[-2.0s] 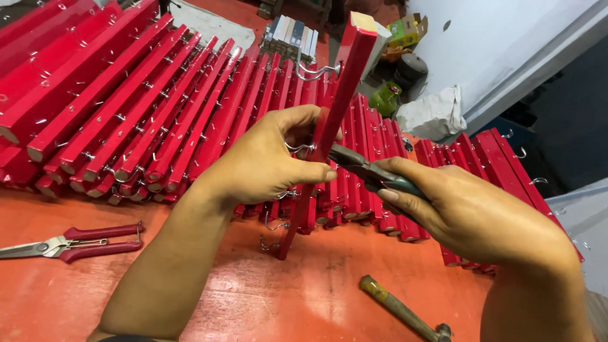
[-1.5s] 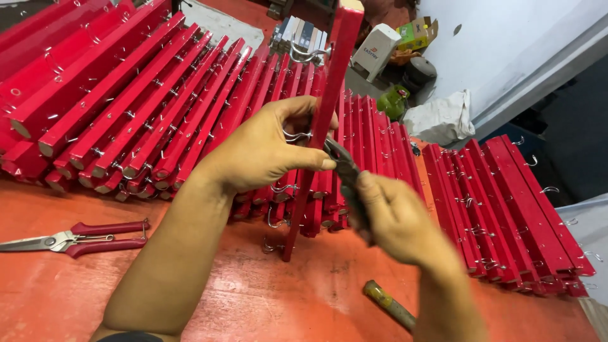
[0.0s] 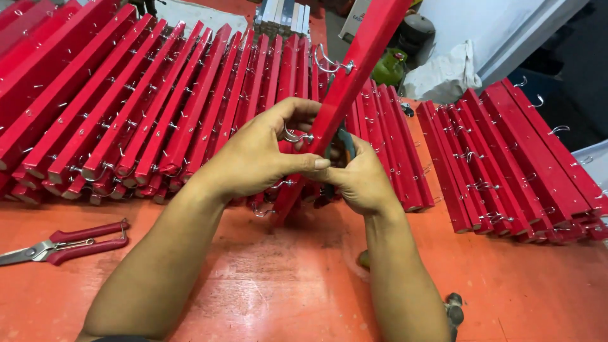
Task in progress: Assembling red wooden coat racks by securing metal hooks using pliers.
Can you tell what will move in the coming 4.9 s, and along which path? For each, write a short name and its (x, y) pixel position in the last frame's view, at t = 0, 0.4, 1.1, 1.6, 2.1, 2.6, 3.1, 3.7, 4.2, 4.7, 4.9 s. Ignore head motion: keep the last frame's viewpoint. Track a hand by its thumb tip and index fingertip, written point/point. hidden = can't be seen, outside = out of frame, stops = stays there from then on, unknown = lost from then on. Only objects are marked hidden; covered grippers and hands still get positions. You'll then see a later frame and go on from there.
red wooden coat rack with hooks: (328, 122) (308, 116) (300, 120) (296, 118) (294, 123) (288, 124) (283, 122) (277, 145) (290, 135) (350, 140) (396, 125)
pliers with teal handles: (342, 144) (317, 147) (327, 158) (340, 184) (331, 179) (331, 176) (301, 186) (317, 178) (334, 138) (385, 126) (380, 175)
left hand: (322, 164)/(329, 113) (310, 174)/(301, 132) (304, 173)/(299, 130) (299, 175)/(293, 132) (300, 181)/(304, 132) (297, 175)/(304, 134) (291, 168)/(298, 129) (280, 128)/(293, 112) (255, 93)/(262, 94) (304, 138)/(319, 168) (334, 223)/(331, 239)
right hand: (303, 167)/(303, 131) (282, 183)/(297, 158) (315, 161)/(316, 175) (346, 193)/(334, 188) (338, 191)/(336, 193) (338, 187)/(341, 194) (316, 172)/(295, 220) (304, 195)/(309, 199) (342, 168)/(293, 146) (370, 142)/(358, 137) (399, 140)/(388, 134)

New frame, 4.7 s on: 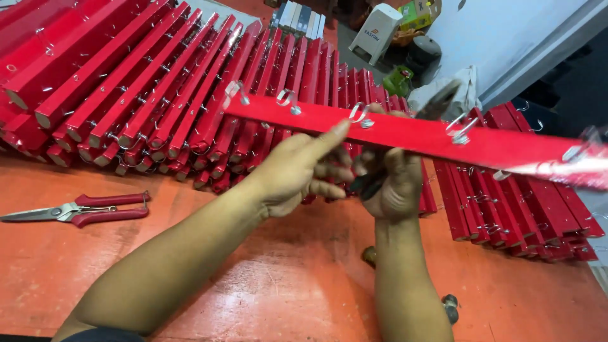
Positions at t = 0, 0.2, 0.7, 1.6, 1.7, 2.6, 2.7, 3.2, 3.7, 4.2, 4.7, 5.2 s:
red wooden coat rack with hooks: (385, 131) (421, 126) (351, 144) (302, 150) (302, 151) (268, 164) (256, 161) (253, 162) (252, 162) (254, 166) (262, 172) (259, 199)
pliers with teal handles: (418, 122) (401, 170) (371, 161) (321, 172) (322, 172) (296, 169) (299, 167) (330, 171) (321, 161) (285, 182) (292, 190) (278, 195)
left hand: (345, 125)/(350, 156) (370, 200)/(362, 217) (322, 130)/(336, 82) (243, 71)/(317, 49) (256, 78)/(319, 52) (277, 91)/(301, 62) (268, 87)/(297, 59) (274, 107)/(294, 62) (274, 105)/(291, 68) (268, 91)/(281, 67) (259, 59)/(295, 45) outside/(243, 13)
right hand: (404, 134)/(391, 130) (422, 139)/(412, 133) (343, 165)/(339, 157) (289, 197)/(285, 177) (290, 197)/(286, 178) (267, 205)/(270, 187) (276, 199)/(280, 188) (334, 182)/(330, 195) (324, 169)/(333, 187) (296, 164)/(287, 217) (276, 209)/(277, 203) (251, 237)/(256, 210)

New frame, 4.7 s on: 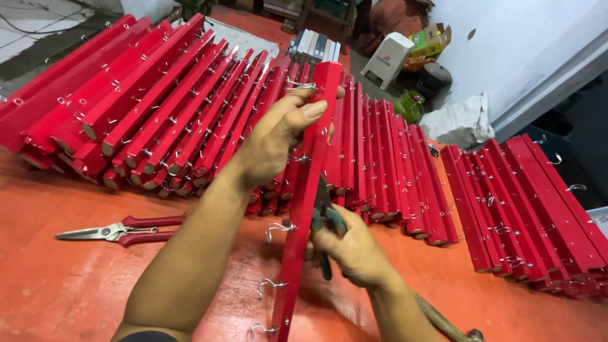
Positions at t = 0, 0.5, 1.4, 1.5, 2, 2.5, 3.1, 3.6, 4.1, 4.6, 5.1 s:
red wooden coat rack with hooks: (305, 201) (296, 224) (299, 270) (304, 272) (305, 277) (315, 282) (315, 281) (319, 286) (320, 285) (313, 276) (319, 273)
pliers with teal handles: (326, 217) (313, 221) (320, 270) (325, 275) (325, 281) (383, 237) (383, 221) (382, 219) (382, 217) (347, 226) (352, 245)
left hand: (319, 108)/(343, 93) (211, 40)/(300, 66) (316, 115)/(322, 149) (333, 132)/(316, 152) (327, 115)/(336, 164) (352, 127)/(358, 165) (344, 123)/(358, 164) (346, 135)/(355, 173) (354, 143)/(354, 176) (344, 133)/(342, 166) (335, 119)/(350, 160)
right hand: (311, 234)/(312, 228) (289, 261)/(291, 234) (294, 305)/(300, 286) (299, 309)/(305, 291) (298, 313)/(304, 296) (392, 243)/(369, 246) (397, 231)/(371, 224) (396, 225)/(367, 222) (398, 218)/(378, 229) (351, 221)/(337, 262) (343, 258)/(342, 253)

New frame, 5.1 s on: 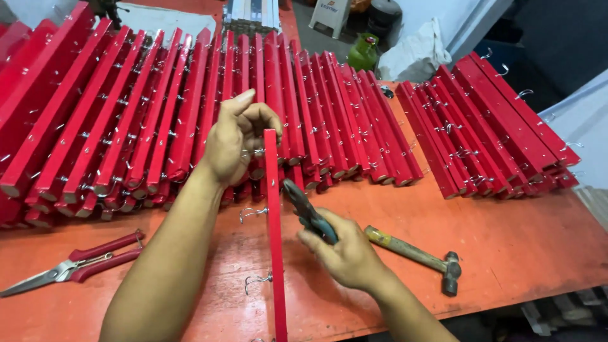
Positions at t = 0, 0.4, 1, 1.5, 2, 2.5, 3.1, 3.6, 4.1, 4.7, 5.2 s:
red wooden coat rack with hooks: (276, 256) (288, 258) (271, 247) (256, 176) (341, 98) (328, 91) (311, 108) hidden hidden hidden hidden
pliers with teal handles: (310, 217) (283, 254) (340, 199) (361, 162) (355, 97) (332, 76) (326, 95) (431, 115) (585, 162) (590, 151) (599, 163)
left hand: (247, 92)/(280, 132) (269, 99)/(300, 136) (304, 119)/(318, 123) (295, 126)/(311, 150) (324, 114)/(332, 99) (333, 131)/(333, 106) (332, 148)/(325, 123) (384, 143)/(380, 116) (514, 186)/(525, 157) (504, 193)/(510, 164) (503, 197)/(509, 166)
right hand: (302, 233)/(302, 227) (297, 236)/(285, 224) (334, 199)/(332, 178) (357, 166)/(357, 156) (339, 125)/(362, 130) (318, 100)/(333, 101) (317, 105)/(328, 111) (432, 133)/(438, 127) (554, 164)/(566, 172) (554, 149)/(569, 157) (567, 149)/(574, 159)

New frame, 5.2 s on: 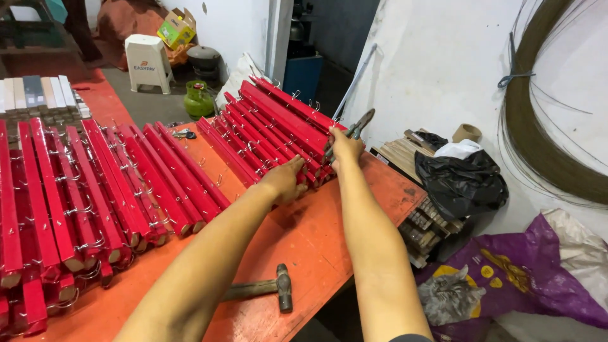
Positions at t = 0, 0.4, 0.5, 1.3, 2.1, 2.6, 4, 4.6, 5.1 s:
pliers with teal handles: (351, 132) (370, 139) (373, 133) (131, 131) outside outside outside outside outside
red wooden coat rack with hooks: (296, 104) (295, 100) (283, 91) (137, 289) outside outside outside outside outside
left hand: (306, 189)/(301, 161) (296, 189)/(293, 159) (282, 170)/(283, 142) (15, 198)/(29, 168) outside outside outside outside outside
right hand: (328, 130)/(338, 136) (352, 125)/(357, 134) (353, 123)/(357, 131) (107, 152)/(119, 150) outside outside outside outside outside

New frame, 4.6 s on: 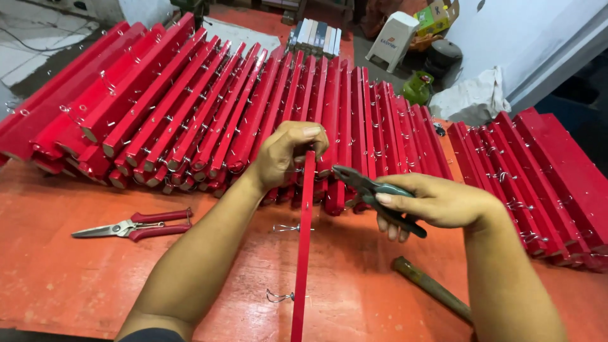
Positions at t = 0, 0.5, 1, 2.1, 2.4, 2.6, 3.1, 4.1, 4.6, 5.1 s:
pliers with teal handles: (372, 192) (359, 192) (336, 211) (336, 231) (331, 226) (330, 226) (361, 251) (347, 250) (318, 268) (352, 247)
red wooden coat rack with hooks: (303, 249) (304, 246) (298, 245) (313, 257) (312, 253) (309, 253) (305, 256) (298, 253) (297, 251) (335, 244)
left hand: (315, 128)/(320, 157) (324, 137)/(321, 157) (312, 131)/(314, 153) (317, 163)/(337, 178) (299, 158)/(323, 181) (310, 171)/(328, 182) (315, 189)/(326, 180) (318, 190)/(312, 195) (311, 183)/(309, 199) (315, 194)/(321, 167)
right hand: (381, 197)/(368, 210) (366, 194)/(357, 209) (342, 197)/(331, 236) (311, 253)/(315, 232) (309, 252)/(311, 232) (307, 254)/(310, 234) (375, 261)/(359, 269) (348, 235)/(354, 272) (321, 265)/(308, 292) (330, 266)/(330, 251)

